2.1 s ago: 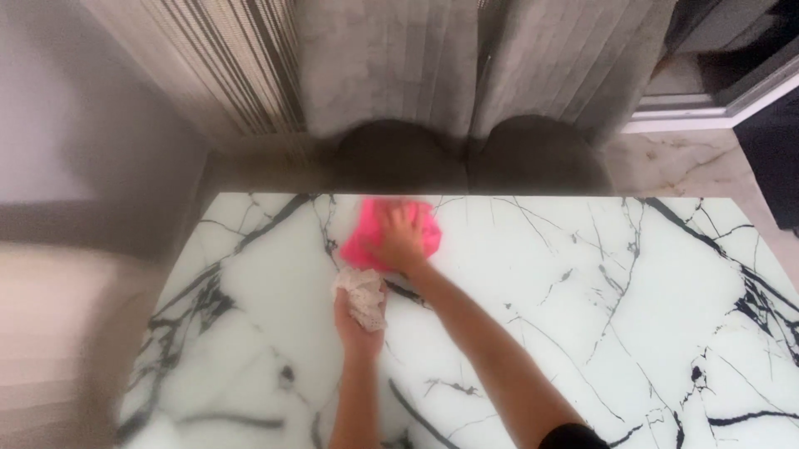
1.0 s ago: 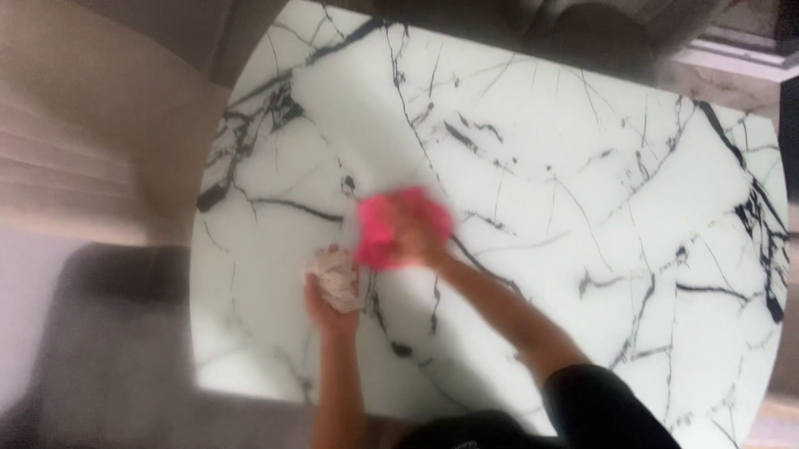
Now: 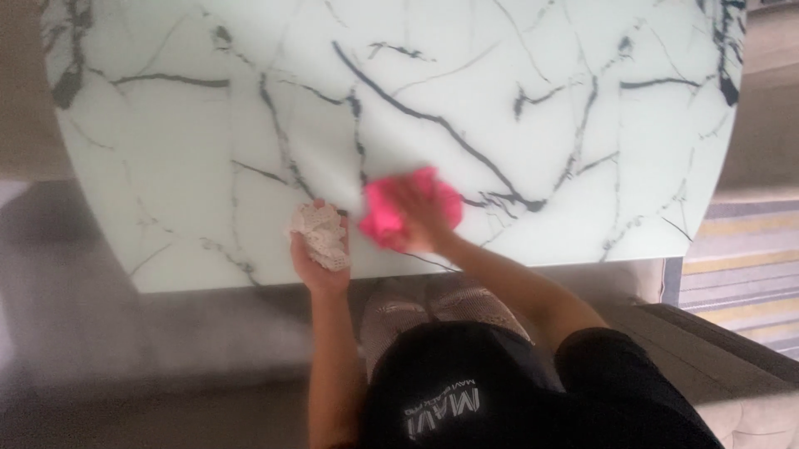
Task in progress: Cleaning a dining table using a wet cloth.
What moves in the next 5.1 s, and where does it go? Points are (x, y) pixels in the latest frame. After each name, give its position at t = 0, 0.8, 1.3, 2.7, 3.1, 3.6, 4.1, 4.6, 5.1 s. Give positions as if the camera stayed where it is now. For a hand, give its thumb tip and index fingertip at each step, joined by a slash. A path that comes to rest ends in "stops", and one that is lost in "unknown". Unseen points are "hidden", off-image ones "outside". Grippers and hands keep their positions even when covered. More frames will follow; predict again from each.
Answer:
pink cloth: (409, 208) (586, 180) (636, 162) (631, 61) outside outside (607, 39) outside outside
crumpled white paper towel: (321, 234) (472, 246) (519, 178) (594, 81) (582, 47) (584, 31) (583, 39) (587, 16) outside
left hand: (292, 232)/(305, 205) (456, 238)/(463, 214) (503, 165)/(517, 150) (589, 61)/(584, 55) (577, 31)/(571, 25) (576, 8)/(573, 6) (575, 18)/(576, 12) outside outside
right hand: (377, 232)/(384, 190) (557, 188)/(598, 174) (651, 180)/(637, 161) (643, 74)/(635, 62) outside outside (625, 46)/(617, 42) outside outside

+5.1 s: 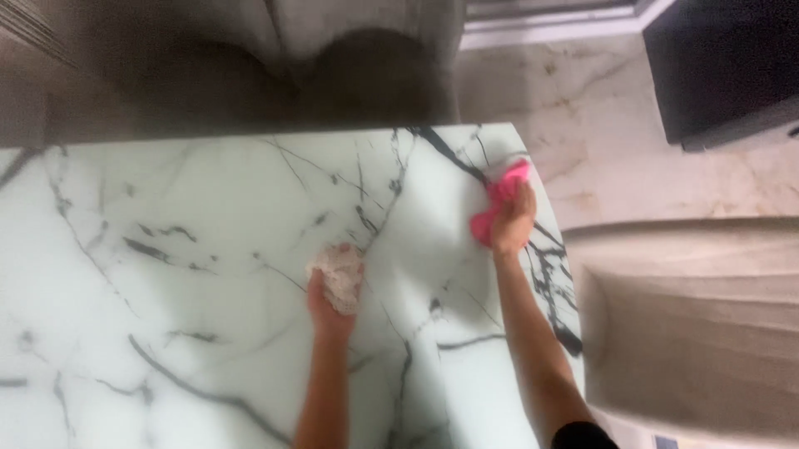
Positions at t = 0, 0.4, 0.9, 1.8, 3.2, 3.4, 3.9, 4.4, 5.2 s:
pink cloth: (502, 200) (379, 154) (431, 212) (409, 287) outside outside outside outside outside
crumpled white paper towel: (338, 276) (316, 270) (293, 301) (250, 366) outside outside outside outside outside
left hand: (318, 268)/(333, 248) (289, 263)/(304, 243) (264, 299)/(281, 275) (213, 375)/(229, 344) outside outside outside outside outside
right hand: (500, 201)/(508, 184) (365, 160)/(380, 135) (437, 204)/(423, 205) (411, 278)/(403, 274) outside outside (504, 442)/(494, 431) outside outside

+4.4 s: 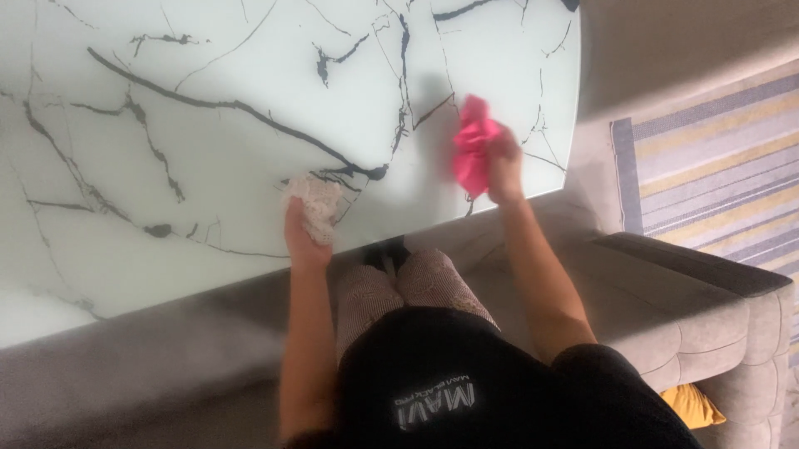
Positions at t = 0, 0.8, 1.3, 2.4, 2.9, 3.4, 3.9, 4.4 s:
pink cloth: (474, 146) (428, 162) (382, 155) (380, 155) (425, 137) (398, 174) (546, 196) (734, 243)
crumpled white paper towel: (315, 203) (303, 183) (302, 181) (302, 181) (302, 181) (302, 181) (302, 181) hidden
left hand: (296, 200)/(305, 186) (325, 201)/(286, 186) (332, 205)/(310, 185) (321, 216)/(306, 193) (322, 211)/(309, 189) (327, 199)/(331, 182) (449, 183)/(459, 175) (723, 184)/(737, 188)
right hand: (496, 127)/(469, 130) (407, 181)/(418, 144) (388, 160)/(377, 145) (381, 178)/(370, 132) (422, 146)/(421, 136) (406, 165)/(402, 160) (571, 189)/(550, 187) (750, 238)/(741, 228)

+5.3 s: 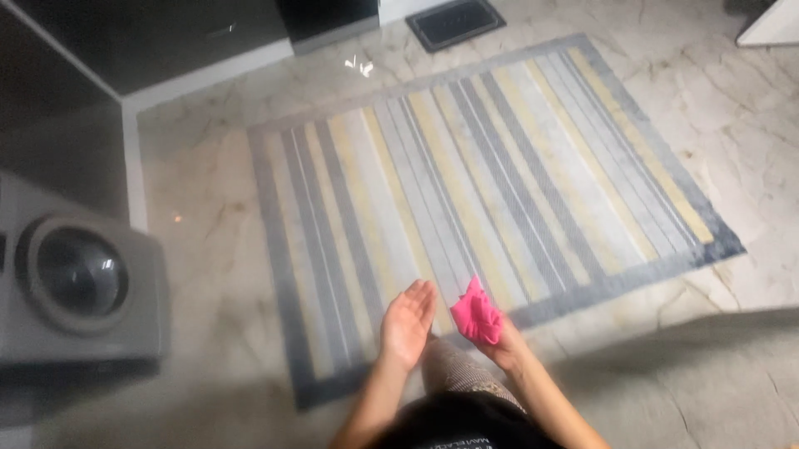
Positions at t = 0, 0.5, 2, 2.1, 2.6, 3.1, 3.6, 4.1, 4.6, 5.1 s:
pink cloth: (477, 314) (428, 93) outside outside outside outside outside outside outside outside
left hand: (402, 294)/(420, 283) (369, 99)/(383, 97) outside outside outside outside outside outside outside outside
right hand: (480, 302)/(467, 298) (430, 82)/(419, 85) outside outside outside outside outside outside outside outside

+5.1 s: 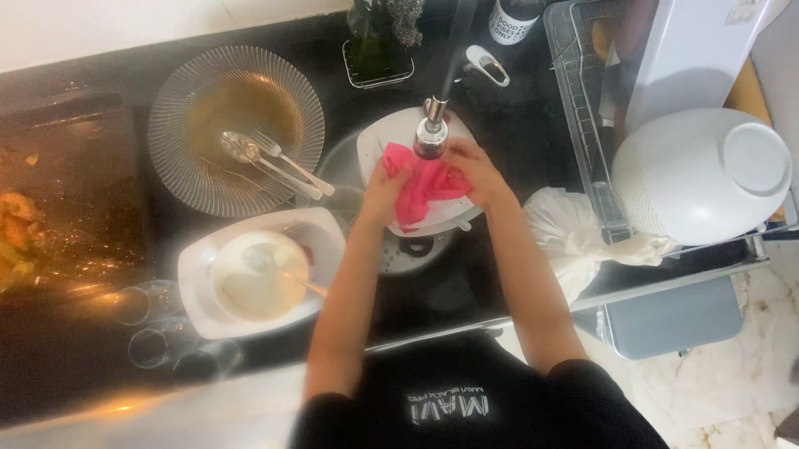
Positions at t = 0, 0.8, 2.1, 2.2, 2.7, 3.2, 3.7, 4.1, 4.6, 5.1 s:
pink cloth: (424, 183) (458, 171) (423, 190) (426, 186) (413, 162) (424, 172) (404, 175) (426, 187) (347, 116) (352, 32)
left hand: (407, 165)/(407, 154) (415, 155)/(424, 156) (414, 158)/(418, 155) (422, 177)/(419, 168) (407, 146)/(405, 128) (412, 150)/(411, 139) (403, 143)/(423, 148) (417, 159)/(425, 158) (333, 96)/(322, 81) (341, 31)/outside
right hand: (444, 152)/(439, 148) (491, 134)/(485, 131) (432, 149)/(425, 149) (433, 133)/(424, 125) (431, 161)/(425, 147) (432, 145)/(424, 140) (403, 166)/(400, 153) (413, 158)/(416, 153) (371, 98)/(374, 87) outside

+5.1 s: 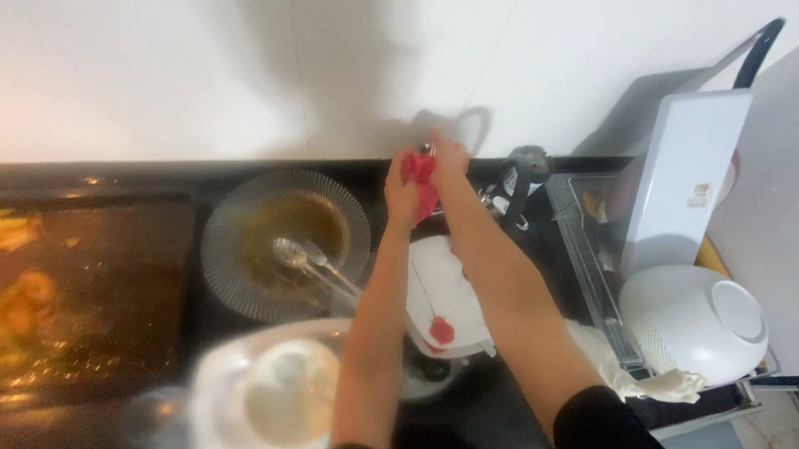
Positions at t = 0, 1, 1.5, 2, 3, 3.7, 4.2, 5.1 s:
pink cloth: (419, 178) (452, 291) (436, 323) (440, 352) (447, 300) (457, 310) (458, 303) (442, 322)
left hand: (410, 177)/(411, 150) (446, 276)/(434, 257) (425, 291)/(438, 295) (415, 304)/(426, 304) (442, 285)/(438, 263) (455, 285)/(452, 273) (454, 300)/(444, 288) (431, 276)/(444, 278)
right hand: (432, 129)/(441, 138) (476, 277)/(463, 273) (442, 302)/(440, 301) (422, 311)/(424, 301) (464, 287)/(450, 281) (474, 292)/(465, 286) (477, 281)/(473, 273) (448, 277)/(446, 277)

